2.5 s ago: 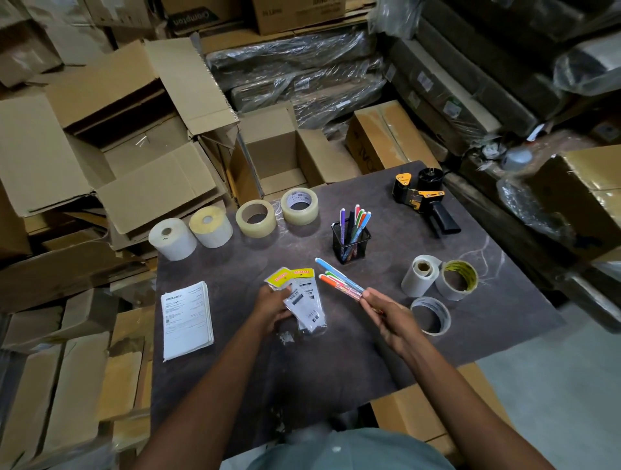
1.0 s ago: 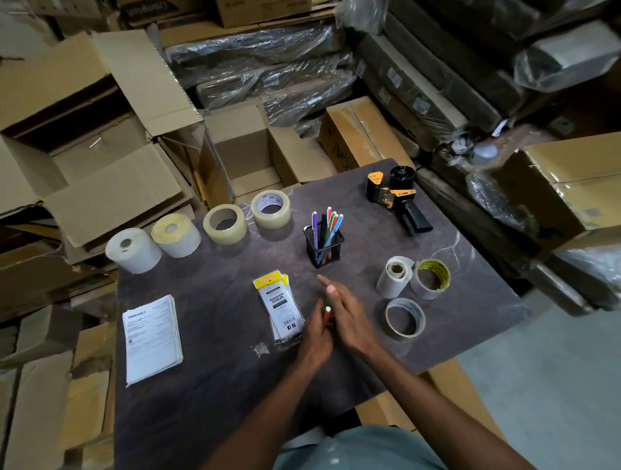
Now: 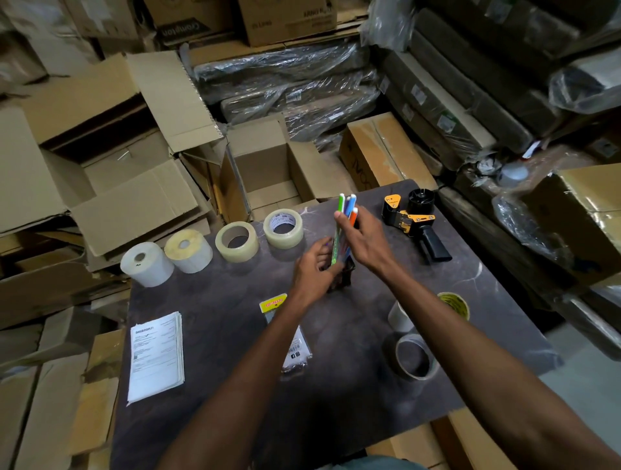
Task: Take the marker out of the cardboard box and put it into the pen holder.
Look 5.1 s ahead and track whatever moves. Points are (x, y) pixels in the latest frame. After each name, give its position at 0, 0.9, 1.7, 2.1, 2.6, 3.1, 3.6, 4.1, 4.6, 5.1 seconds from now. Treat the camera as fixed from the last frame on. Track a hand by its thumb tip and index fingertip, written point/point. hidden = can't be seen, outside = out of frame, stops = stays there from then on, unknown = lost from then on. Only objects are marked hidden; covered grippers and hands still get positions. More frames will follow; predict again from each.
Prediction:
bunch of colored markers: (343, 225) (345, 242) (330, 255) (331, 256) stops
plastic marker packets with yellow tops: (289, 338) (289, 338) (289, 338) (289, 338) (289, 338) (289, 338) (279, 329) (294, 344) (300, 359) (304, 362)
left hand: (339, 270)/(330, 242) (330, 278)/(325, 255) (343, 280)/(311, 239) (332, 286)/(311, 246) (316, 291)/(305, 261) (278, 323)/(282, 310) (289, 344)/(268, 317) (290, 354)/(265, 327) (296, 366)/(275, 341) (296, 371)/(284, 350)
right hand: (339, 211)/(343, 226) (342, 230)/(348, 241) (340, 230)/(336, 221) (350, 242)/(346, 228) (371, 249)/(363, 243) (321, 317)/(317, 319) (298, 348)/(295, 341) (308, 362)/(306, 350) (318, 366)/(315, 361) (323, 369)/(318, 369)

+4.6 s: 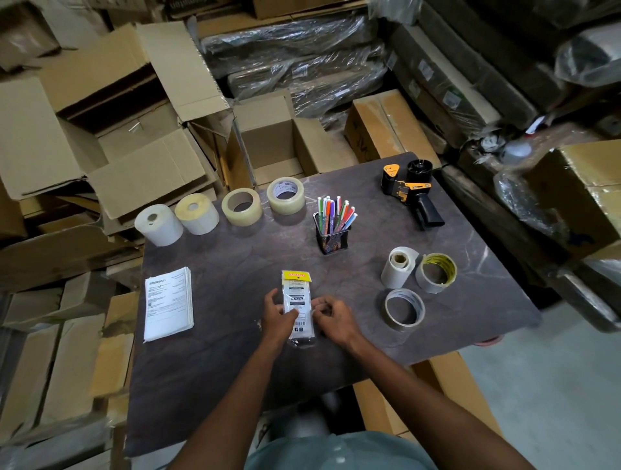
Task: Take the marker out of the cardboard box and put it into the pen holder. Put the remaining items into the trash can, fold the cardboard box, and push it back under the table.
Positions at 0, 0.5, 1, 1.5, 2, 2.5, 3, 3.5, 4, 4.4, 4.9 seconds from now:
plastic marker packets with yellow tops: (298, 305) (301, 307) (301, 308) (305, 312) (312, 321) (337, 320) (351, 320) (396, 328) (444, 342) (500, 351) (507, 342)
used tape roll with white core: (404, 308) (404, 308) (404, 308) (404, 308) (404, 308) (404, 308) (402, 310) (441, 314) (499, 331) (569, 341) (558, 328)
left hand: (294, 315)/(276, 294) (294, 319)/(284, 301) (295, 321)/(280, 304) (298, 329)/(289, 312) (305, 336)/(302, 322) (328, 336)/(325, 320) (346, 340)/(343, 323) (410, 350)/(398, 334) (474, 369)/(462, 353) (534, 371)/(528, 358) (539, 349)/(532, 339)
right hand: (314, 314)/(312, 311) (318, 317)/(314, 317) (317, 322)/(313, 318) (330, 324)/(324, 325) (345, 326)/(339, 324) (403, 317)/(413, 312) (396, 330)/(398, 328) (454, 340)/(454, 339) (521, 358)/(522, 357) (590, 363)/(598, 362) (578, 336)/(579, 336)

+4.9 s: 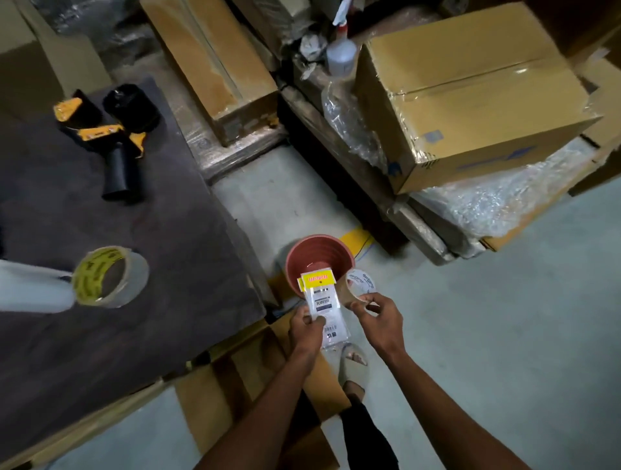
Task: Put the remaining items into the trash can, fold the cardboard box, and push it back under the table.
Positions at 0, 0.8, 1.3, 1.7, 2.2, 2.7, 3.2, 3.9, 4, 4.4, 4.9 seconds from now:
plastic marker packets with yellow tops: (323, 306) (310, 273) (318, 278) stops
used tape roll with white core: (355, 288) (332, 270) (323, 276) stops
used tape roll with yellow core: (110, 276) (110, 276) (110, 276) (110, 276) (110, 276) (110, 276) (110, 276) (128, 269) (131, 268) (145, 273) (230, 241)
small white label roll: (34, 288) (34, 288) (34, 288) (34, 288) (34, 288) (34, 288) (34, 288) (42, 280) (39, 279) (62, 271) (150, 233)
left hand: (321, 324)/(318, 312) (310, 279)/(306, 273) (309, 276)/(308, 271) (311, 285)/(311, 279) (323, 269)/(328, 261) (264, 249)/(269, 235) (57, 341)/(53, 339) (33, 321)/outside (33, 316)/outside (38, 291)/(20, 277) (126, 248)/(116, 228)
right hand: (355, 304)/(358, 302) (336, 272)/(335, 273) (335, 273)/(329, 271) (335, 275)/(328, 273) (342, 265)/(335, 261) (293, 238)/(284, 233) (93, 302)/(113, 257) (72, 319)/(107, 245) (73, 319)/(102, 247) (77, 333)/(102, 252) (171, 290)/(218, 218)

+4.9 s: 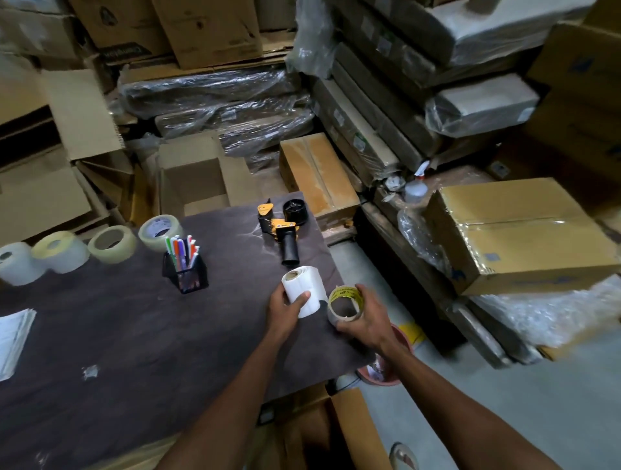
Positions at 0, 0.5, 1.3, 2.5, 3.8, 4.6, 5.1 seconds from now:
used tape roll with yellow core: (345, 305) (426, 320) (407, 361) (371, 350) stops
small white label roll: (304, 290) (397, 290) (370, 347) (370, 365) (370, 365) (370, 365) hidden
small brown cardboard box: (315, 436) (315, 436) (315, 436) (315, 436) outside (318, 463) (319, 458)
left hand: (313, 295)/(301, 282) (411, 292)/(401, 282) (387, 337)/(370, 340) (389, 376)/(386, 372) outside outside outside
right hand: (338, 325)/(361, 287) (429, 326)/(451, 305) (412, 355)/(422, 343) (408, 375)/(403, 366) outside outside outside

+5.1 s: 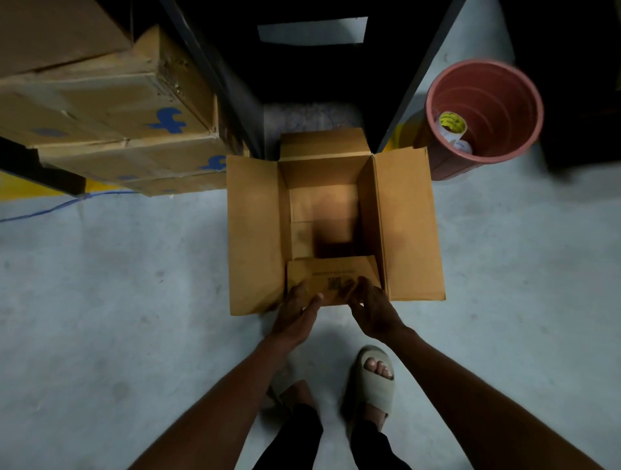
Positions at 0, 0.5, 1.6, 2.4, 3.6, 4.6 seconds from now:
small brown cardboard box: (332, 225) (332, 227) (334, 240) (333, 241) (347, 232) (325, 234)
left hand: (321, 293)/(306, 280) (300, 222)/(293, 216) (290, 166)/(283, 140) (273, 231)/(257, 194) (337, 249)/(321, 218) (328, 276)/(307, 244)
right hand: (348, 292)/(347, 285) (362, 242)/(362, 240) (359, 171)/(379, 140) (319, 222)/(334, 200) (408, 236)/(429, 220) (341, 287)/(358, 254)

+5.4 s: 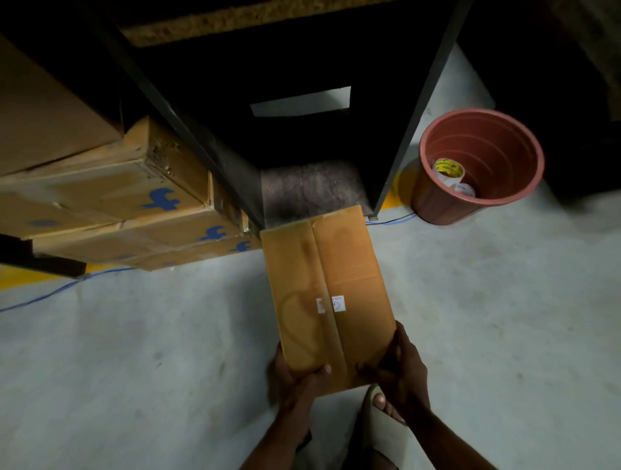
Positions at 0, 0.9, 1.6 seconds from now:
small brown cardboard box: (329, 300) (319, 211) (313, 177)
left hand: (337, 366)/(286, 338) (317, 260)/(272, 239) (302, 213)/(298, 193)
right hand: (354, 363)/(385, 326) (343, 259)/(373, 226) (351, 211)/(357, 188)

